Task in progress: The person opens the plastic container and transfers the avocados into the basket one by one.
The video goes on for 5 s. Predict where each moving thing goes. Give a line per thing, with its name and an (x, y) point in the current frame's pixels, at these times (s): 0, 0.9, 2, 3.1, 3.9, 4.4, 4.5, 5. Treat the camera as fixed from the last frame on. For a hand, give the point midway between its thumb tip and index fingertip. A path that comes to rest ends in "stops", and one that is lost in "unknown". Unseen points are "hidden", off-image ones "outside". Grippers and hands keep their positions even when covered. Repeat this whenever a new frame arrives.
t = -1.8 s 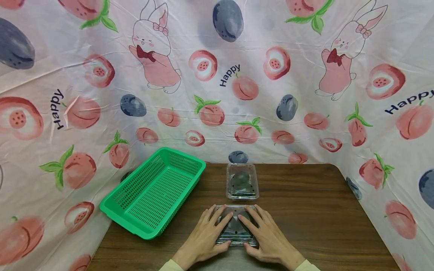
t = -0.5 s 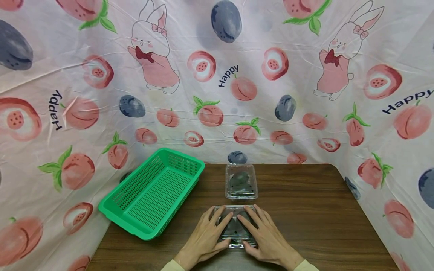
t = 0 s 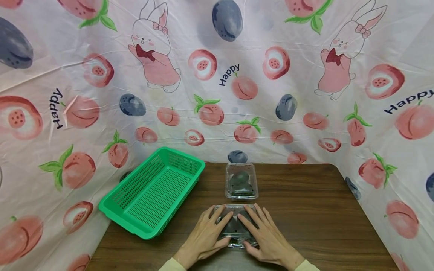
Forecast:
left hand: (224, 222) (224, 221) (223, 220) (224, 223) (220, 218) (217, 211) (216, 210) (217, 204)
right hand: (233, 228) (233, 227) (234, 227) (236, 221) (244, 214) (251, 213) (251, 214) (253, 219)

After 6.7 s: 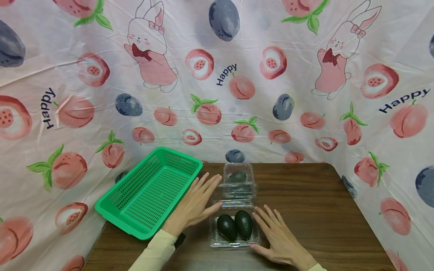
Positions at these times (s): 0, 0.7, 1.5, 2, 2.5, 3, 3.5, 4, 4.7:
left hand: (214, 189) (215, 184) (216, 179) (216, 178) unknown

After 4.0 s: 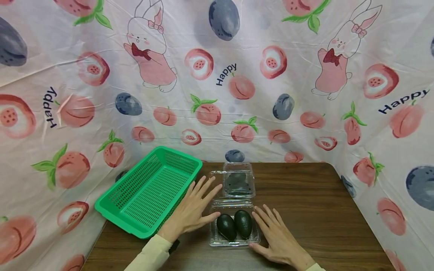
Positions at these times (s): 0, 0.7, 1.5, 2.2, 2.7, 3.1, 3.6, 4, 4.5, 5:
left hand: (213, 198) (220, 215) (226, 224) (225, 226) (224, 226) (223, 225) (223, 224) (222, 225) (220, 224) (219, 222)

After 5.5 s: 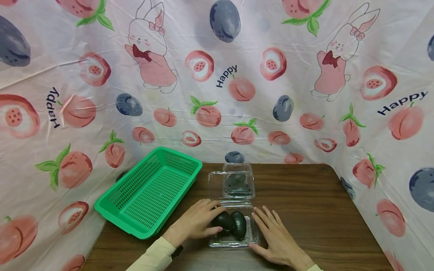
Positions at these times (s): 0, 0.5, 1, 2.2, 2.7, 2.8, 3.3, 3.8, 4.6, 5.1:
dark green avocado: (222, 221) (218, 218) (212, 212) (198, 198) (192, 189) (190, 188) (182, 180) (177, 175) (174, 172) (174, 172)
left hand: (217, 217) (213, 216) (208, 211) (193, 197) (186, 190) (184, 188) (176, 180) (172, 174) (170, 170) (170, 170)

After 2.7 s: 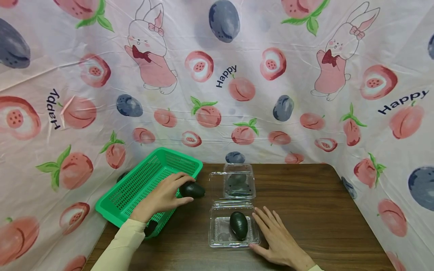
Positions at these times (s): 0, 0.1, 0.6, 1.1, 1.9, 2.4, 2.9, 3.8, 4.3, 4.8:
dark green avocado: (192, 190) (190, 188) (183, 180) (177, 176) (175, 173) (175, 173) (177, 174) (180, 175) stops
left hand: (187, 190) (185, 188) (177, 181) (172, 174) (170, 171) (170, 170) (172, 173) (175, 174) stops

